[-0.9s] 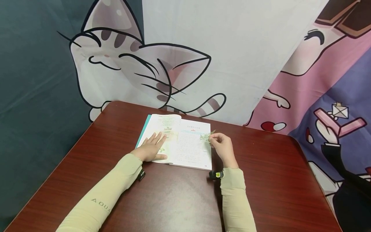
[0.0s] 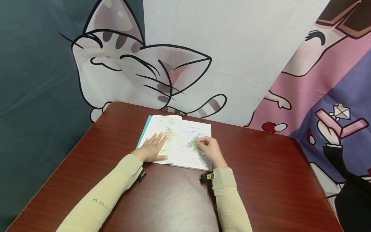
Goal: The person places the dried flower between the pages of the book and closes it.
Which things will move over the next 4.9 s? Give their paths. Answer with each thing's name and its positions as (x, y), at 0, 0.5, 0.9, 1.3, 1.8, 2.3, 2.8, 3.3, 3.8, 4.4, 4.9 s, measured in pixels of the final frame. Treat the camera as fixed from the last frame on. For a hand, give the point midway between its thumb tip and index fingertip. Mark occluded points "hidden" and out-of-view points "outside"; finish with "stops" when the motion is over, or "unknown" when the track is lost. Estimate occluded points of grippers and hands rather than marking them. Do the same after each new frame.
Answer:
illustrated storybook: (176, 142) (176, 142) (176, 142) (176, 142) (176, 142) (176, 142) (178, 141) (178, 140) (178, 139) (180, 138) (184, 137)
right hand: (196, 143) (195, 145) (196, 143) (194, 142) (177, 150) (169, 158) (172, 153) (172, 152) (173, 151) (170, 148) (176, 139)

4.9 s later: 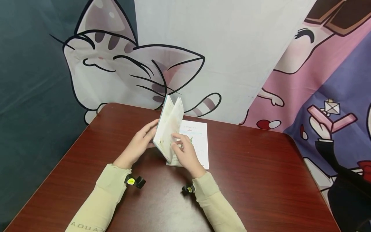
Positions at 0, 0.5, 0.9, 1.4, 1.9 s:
illustrated storybook: (179, 136) (186, 138) (188, 140) (190, 140) hidden
left hand: (156, 124) (174, 138) (182, 143) (188, 147) unknown
right hand: (171, 138) (182, 131) (194, 127) (206, 133) unknown

